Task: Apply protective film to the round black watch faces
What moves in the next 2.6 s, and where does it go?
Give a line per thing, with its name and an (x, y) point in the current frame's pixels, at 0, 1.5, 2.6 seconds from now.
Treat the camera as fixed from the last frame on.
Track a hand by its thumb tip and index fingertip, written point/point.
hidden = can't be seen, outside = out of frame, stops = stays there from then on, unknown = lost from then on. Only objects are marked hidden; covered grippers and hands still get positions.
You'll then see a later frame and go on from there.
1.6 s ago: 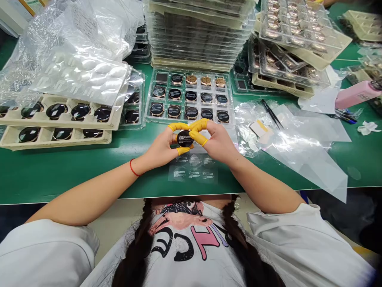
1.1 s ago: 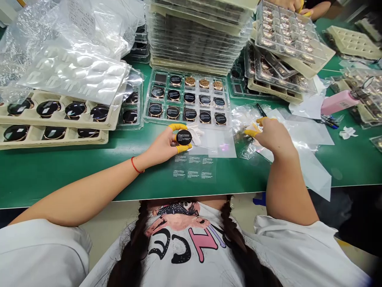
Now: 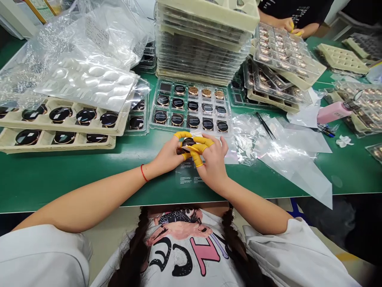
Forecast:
small white scraper card with yellow strip: (195, 149) (196, 156) (258, 132)
right hand: (194, 152)/(190, 149) (197, 155)/(191, 155) (259, 128)/(252, 122)

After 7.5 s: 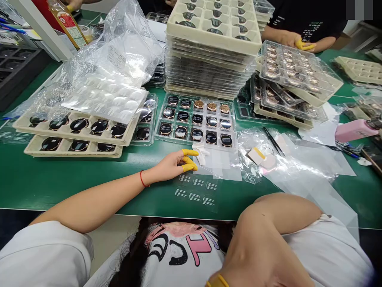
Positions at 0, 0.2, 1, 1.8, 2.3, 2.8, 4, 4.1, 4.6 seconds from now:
round black watch face with rose-gold rim: (199, 104) (199, 104) hidden (187, 159) (190, 159) (189, 156) (188, 155) (187, 154) (190, 158)
small white wiping cloth: (201, 156) (201, 156) (201, 156) (201, 156) (201, 156) (203, 152) (199, 146) (197, 143) (197, 143)
left hand: (195, 166)/(198, 156) (195, 166)/(198, 156) (196, 165)/(197, 156) (198, 166)/(195, 144) (198, 170)/(196, 148) (195, 167)/(190, 149) (195, 164)/(188, 145) (193, 163)/(187, 144) (195, 167)/(191, 146)
right hand: outside/(191, 263) (220, 244)/(187, 195) (199, 103)/(197, 96) (189, 153)/(186, 154) (255, 135)/(256, 129) (201, 149)/(198, 150) (201, 145)/(199, 139) (203, 147)/(199, 142) (200, 152)/(201, 152)

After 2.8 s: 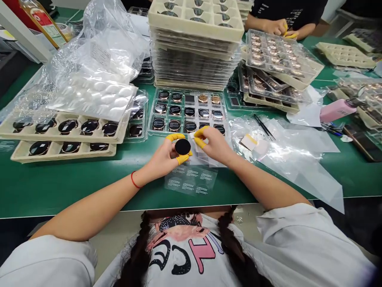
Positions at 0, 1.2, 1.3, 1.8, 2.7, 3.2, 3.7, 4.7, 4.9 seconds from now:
small white wiping cloth: (196, 143) (192, 138) (190, 135) stops
round clear protective film with white text: hidden hidden hidden (192, 145) (188, 152) stops
right hand: (194, 141)/(192, 142) (195, 136)/(192, 131) (196, 138)/(192, 134) (193, 142)/(195, 142) (191, 147)/(192, 147) stops

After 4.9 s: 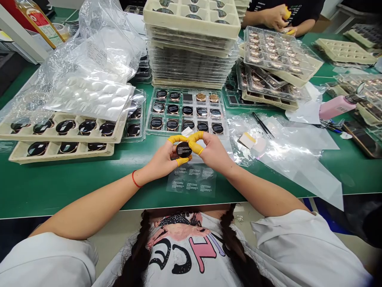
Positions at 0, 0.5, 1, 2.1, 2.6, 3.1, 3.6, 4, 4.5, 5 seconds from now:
small white scraper card with yellow strip: (247, 140) (247, 140) (247, 140) (247, 144) (190, 151) (187, 156) (189, 139) (187, 144) (187, 159) (241, 136)
right hand: (190, 145)/(190, 144) (191, 145)/(190, 144) (190, 145)/(191, 144) (244, 145)/(248, 143) (191, 153)/(188, 152) (190, 157)/(186, 157) (193, 142)/(190, 145) (193, 145)/(187, 146) (190, 160)/(185, 160) (244, 133)/(244, 129)

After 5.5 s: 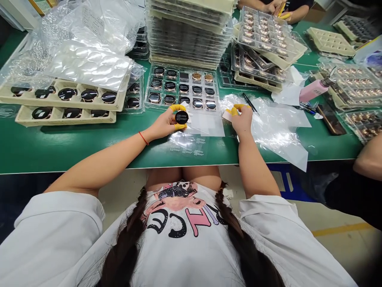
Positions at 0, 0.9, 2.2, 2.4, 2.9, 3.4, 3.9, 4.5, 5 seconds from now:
left hand: (186, 128)/(184, 112) (185, 123)/(185, 106) (183, 119)/(187, 109) (182, 123)/(186, 109) (182, 119)/(187, 109) (184, 119)/(188, 109) (186, 120)/(189, 109) (186, 121)/(189, 109) (188, 123)/(187, 110)
right hand: (235, 111)/(233, 108) (179, 111)/(183, 117) (180, 112)/(185, 118) (179, 111)/(184, 117) (180, 112)/(183, 117) (179, 115)/(184, 118) (181, 118)/(183, 120) (180, 117)/(184, 121) (182, 114)/(185, 118)

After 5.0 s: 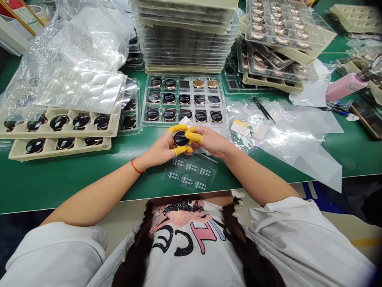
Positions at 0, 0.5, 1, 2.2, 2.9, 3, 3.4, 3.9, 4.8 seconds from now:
round black watch face with rose-gold rim: (181, 139) (181, 138) (181, 137) (179, 137) (185, 75) (183, 81) stops
round black watch face with rose-gold rim: (198, 84) (198, 84) (198, 84) (198, 84) (198, 85) (198, 85) (198, 86) (178, 128) (179, 139)
small white wiping cloth: (185, 121) (185, 121) (185, 121) (185, 121) (185, 121) (185, 121) (185, 121) (186, 125) (188, 129)
round clear protective film with white text: (181, 139) (181, 138) (181, 137) (179, 137) (185, 75) (183, 81) stops
left hand: (190, 149)/(188, 130) (190, 148)/(186, 131) (189, 147)/(185, 130) (185, 147)/(183, 129) (182, 138)/(178, 122) (182, 138)/(181, 125) (183, 138)/(183, 128) (184, 139)/(176, 116) (187, 150)/(182, 132)
right hand: (182, 136)/(186, 140) (182, 145)/(184, 145) (185, 144)/(184, 144) (237, 132)/(240, 123) (188, 76)/(186, 71) (190, 73)/(187, 71) (195, 87)/(195, 80) (177, 122)/(179, 116) (187, 127)/(185, 127)

